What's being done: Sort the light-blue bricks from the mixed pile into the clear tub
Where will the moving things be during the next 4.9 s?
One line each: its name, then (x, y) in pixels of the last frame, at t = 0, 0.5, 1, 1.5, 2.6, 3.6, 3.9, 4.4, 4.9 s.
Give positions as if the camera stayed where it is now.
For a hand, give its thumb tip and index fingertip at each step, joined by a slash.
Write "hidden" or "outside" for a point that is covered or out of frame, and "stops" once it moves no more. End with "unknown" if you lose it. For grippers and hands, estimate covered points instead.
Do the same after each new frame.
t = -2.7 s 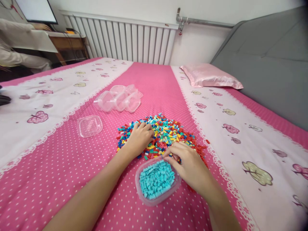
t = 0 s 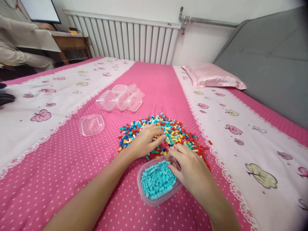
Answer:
left hand: (167, 136)/(163, 142) (166, 136)/(163, 142) (165, 134)/(162, 140) (161, 137)/(162, 138) (171, 142)/(169, 142) (172, 135)/(169, 139) (171, 136)/(170, 141) stops
right hand: (173, 164)/(169, 163) (171, 166)/(170, 166) (171, 161)/(170, 165) (179, 145)/(177, 147) (177, 139)/(172, 141) (175, 155)/(171, 154) (172, 158)/(169, 159) (173, 163)/(170, 164) (172, 166)/(170, 162)

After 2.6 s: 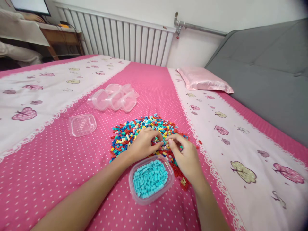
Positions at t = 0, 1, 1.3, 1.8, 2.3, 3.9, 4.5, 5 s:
left hand: (163, 143)/(162, 142) (164, 135)/(162, 139) (164, 137)/(162, 141) (164, 139)/(163, 143) (164, 139)/(163, 143) (139, 150)/(142, 147) (134, 152)/(130, 151) (125, 161)/(123, 157)
right hand: (169, 140)/(165, 142) (167, 154)/(163, 154) (165, 158)/(161, 159) (165, 162)/(162, 164) (164, 166)/(162, 162) unknown

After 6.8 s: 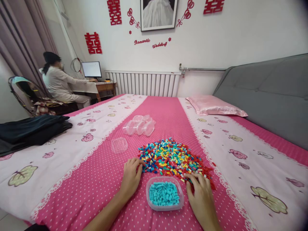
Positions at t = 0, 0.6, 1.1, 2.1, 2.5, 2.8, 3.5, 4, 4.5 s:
left hand: (142, 164)/(145, 167) (145, 164)/(147, 167) (146, 166)/(149, 168) stops
right hand: (189, 181)/(185, 176) (195, 178)/(193, 172) (186, 169)/(183, 165) (185, 167)/(184, 168) (184, 163)/(183, 163) (181, 162)/(179, 161) (170, 182)/(170, 183) (176, 190)/(173, 189) (178, 189)/(174, 187)

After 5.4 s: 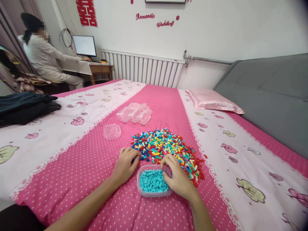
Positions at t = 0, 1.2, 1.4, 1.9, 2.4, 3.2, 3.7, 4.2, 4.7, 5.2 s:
clear tub of light-blue bricks: (154, 181) (154, 181) (154, 181) (154, 181) (154, 181) (154, 181) (158, 184) (159, 189) (159, 188) (160, 186)
left hand: (139, 156)/(141, 158) (139, 155)/(141, 157) (139, 155)/(141, 157) (139, 155)/(142, 157) (139, 155)/(141, 157) (134, 164)/(140, 160) (147, 194)/(151, 166) (145, 200)/(155, 172) (146, 199)/(155, 173) (144, 196)/(153, 169)
right hand: (166, 173)/(162, 170) (186, 167)/(184, 167) (185, 167)/(182, 164) (184, 166)/(181, 164) (193, 155)/(194, 156) (168, 171)/(163, 170) (157, 177)/(154, 177) (155, 182)/(152, 186) (153, 180)/(150, 187) (180, 164)/(175, 166)

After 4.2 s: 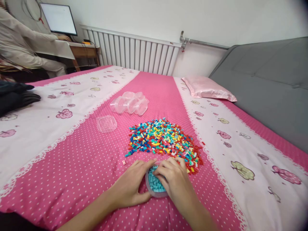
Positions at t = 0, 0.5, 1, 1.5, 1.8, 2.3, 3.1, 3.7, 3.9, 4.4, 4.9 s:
left hand: (148, 190)/(156, 163) (149, 190)/(157, 164) (146, 187)/(154, 161) (146, 184)/(155, 162) (144, 181)/(151, 160) (144, 181)/(152, 160) (143, 184)/(151, 161) (147, 191)/(157, 166) stops
right hand: (156, 173)/(154, 177) (155, 171)/(152, 178) (182, 154)/(177, 156) (203, 157)/(197, 150) (201, 158)/(196, 150) (197, 154)/(192, 146) (187, 143)/(185, 143) (160, 169)/(157, 174) (161, 171)/(158, 176) (159, 170)/(159, 179) (177, 158)/(173, 162)

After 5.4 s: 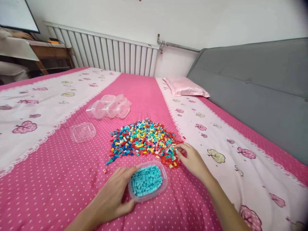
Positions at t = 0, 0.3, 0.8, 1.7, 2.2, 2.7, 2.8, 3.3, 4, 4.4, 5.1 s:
small light-blue brick: hidden hidden hidden hidden hidden hidden hidden hidden (180, 129) (159, 165) (152, 172)
left hand: (128, 194)/(138, 169) (129, 191)/(136, 168) (129, 190)/(135, 168) (130, 190)/(135, 168) (130, 189)/(136, 168) (130, 188)/(137, 167) (130, 189)/(137, 168) (131, 189)/(137, 168) (130, 189)/(137, 168) (131, 191)/(138, 169) (134, 196)/(143, 172)
right hand: (178, 151)/(174, 149) (189, 151)/(185, 146) (182, 151)/(181, 140) (179, 152)/(179, 142) (173, 134)/(174, 132) (171, 135)/(172, 132) (171, 135)/(172, 132) (173, 134)/(174, 131) (176, 129)/(177, 131) (160, 166)/(157, 168) (153, 174)/(153, 173)

